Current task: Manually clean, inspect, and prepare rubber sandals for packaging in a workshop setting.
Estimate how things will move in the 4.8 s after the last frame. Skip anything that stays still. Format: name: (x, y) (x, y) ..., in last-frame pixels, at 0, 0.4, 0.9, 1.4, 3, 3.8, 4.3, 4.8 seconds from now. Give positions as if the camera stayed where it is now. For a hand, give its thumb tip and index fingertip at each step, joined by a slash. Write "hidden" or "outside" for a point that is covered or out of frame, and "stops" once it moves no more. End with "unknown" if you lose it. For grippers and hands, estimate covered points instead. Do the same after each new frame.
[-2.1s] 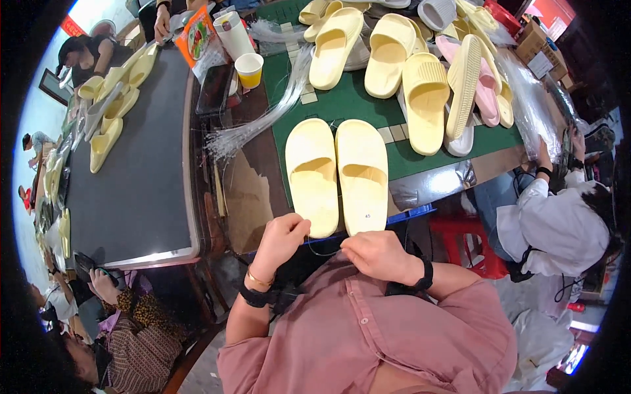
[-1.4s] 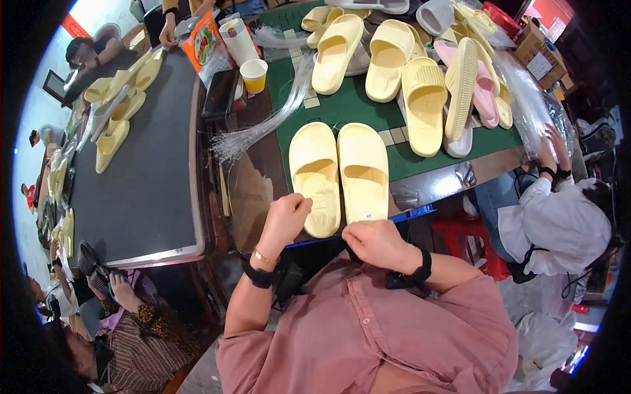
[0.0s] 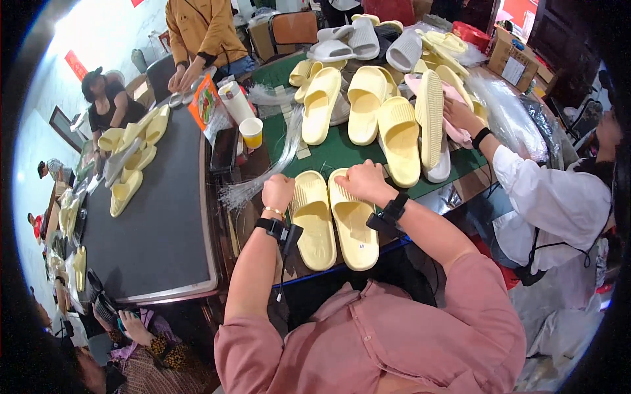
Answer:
thin clear plastic tie: (312, 173) (322, 163) (327, 165) (322, 167) (318, 168) (325, 164) stops
left hand: (291, 180)/(286, 182) (298, 170)/(296, 172) (319, 172)/(317, 170) (320, 174)/(319, 174) (317, 170)/(320, 171) stops
right hand: (337, 182)/(353, 183) (342, 169)/(347, 169) (358, 153)/(357, 152) (346, 221)/(344, 207) (322, 174)/(319, 168) (333, 167)/(331, 166) (331, 170)/(330, 170) unknown

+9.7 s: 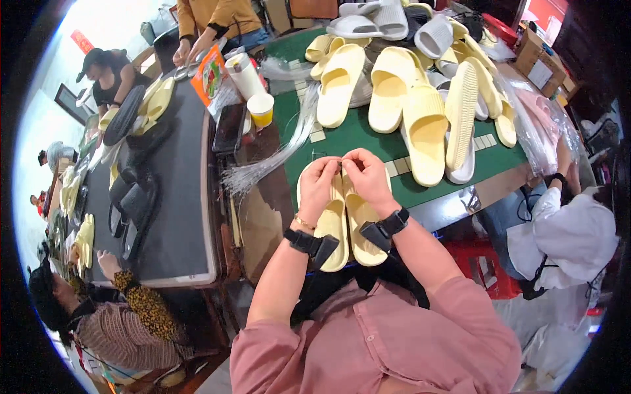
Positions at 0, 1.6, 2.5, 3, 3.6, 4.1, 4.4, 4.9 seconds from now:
pair of yellow sandals: (345, 212) (345, 212) (345, 212) (345, 212) (347, 210) (345, 181) (423, 93) (432, 105)
pair of black sandals: (132, 208) (132, 208) (132, 208) (157, 196) (167, 187) (248, 214) (305, 222) (339, 199)
left hand: (333, 163)/(339, 162) (328, 171)/(330, 169) (268, 165)/(267, 161) (145, 214)/(137, 205) (149, 196)/(151, 185) (224, 225)/(222, 210) (283, 211)/(283, 195) (332, 211)/(320, 191)
right hand: (347, 162)/(345, 162) (339, 167)/(340, 166) (354, 157)/(353, 160) (441, 123)/(437, 121) (347, 214)/(363, 204) (368, 171)/(375, 172) (440, 91)/(451, 89) (383, 196)/(396, 182)

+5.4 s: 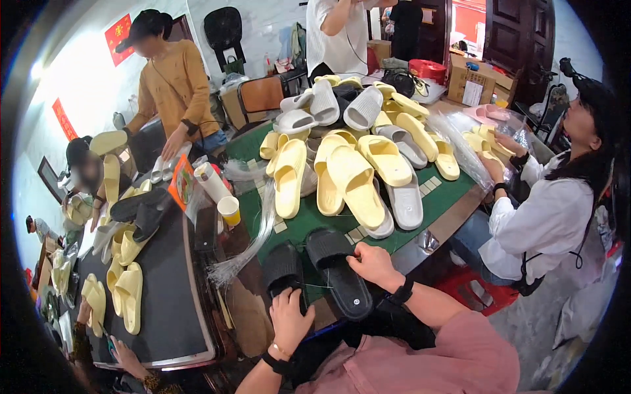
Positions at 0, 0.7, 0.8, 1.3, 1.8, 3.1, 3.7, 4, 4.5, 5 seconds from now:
thin clear plastic tie: (315, 287) (321, 286) (326, 293) (328, 298) (310, 284) (317, 276) (314, 276) (315, 278) (310, 275) hidden
left hand: (310, 308)/(297, 291) (324, 300)/(319, 289) (329, 299)/(325, 291) (332, 306)/(331, 299) (296, 290)/(296, 285) (295, 305)/(298, 311) (291, 284)/(286, 290) (298, 293)/(288, 282) (295, 281)/(287, 266) (285, 256)/(274, 262)
right hand: (347, 259)/(358, 256) (332, 289)/(326, 268) (327, 298)/(319, 273) (328, 304)/(315, 275) (324, 294)/(323, 288) (340, 319)/(338, 315) (331, 279)/(331, 277) (327, 269)/(324, 265) (327, 270)/(323, 261) (330, 265)/(320, 254)

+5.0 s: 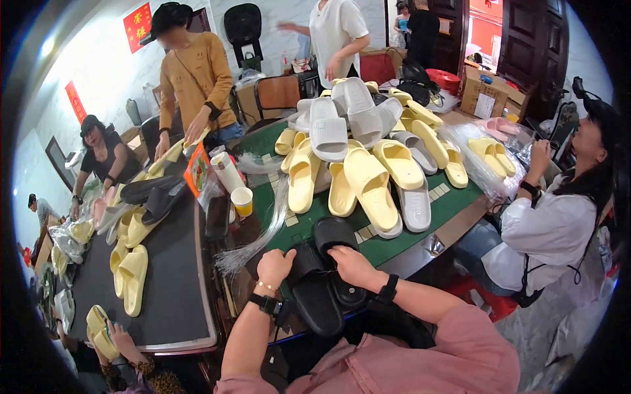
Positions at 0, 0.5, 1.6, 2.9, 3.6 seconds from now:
left hand: (294, 252)/(281, 257) (286, 243)/(285, 241) (302, 230)/(303, 219) (312, 245)/(313, 241) (314, 242)/(312, 238)
right hand: (338, 263)/(329, 252) (338, 266)/(328, 254) (337, 264)/(329, 248) (334, 241)/(327, 232) (321, 239)/(320, 237)

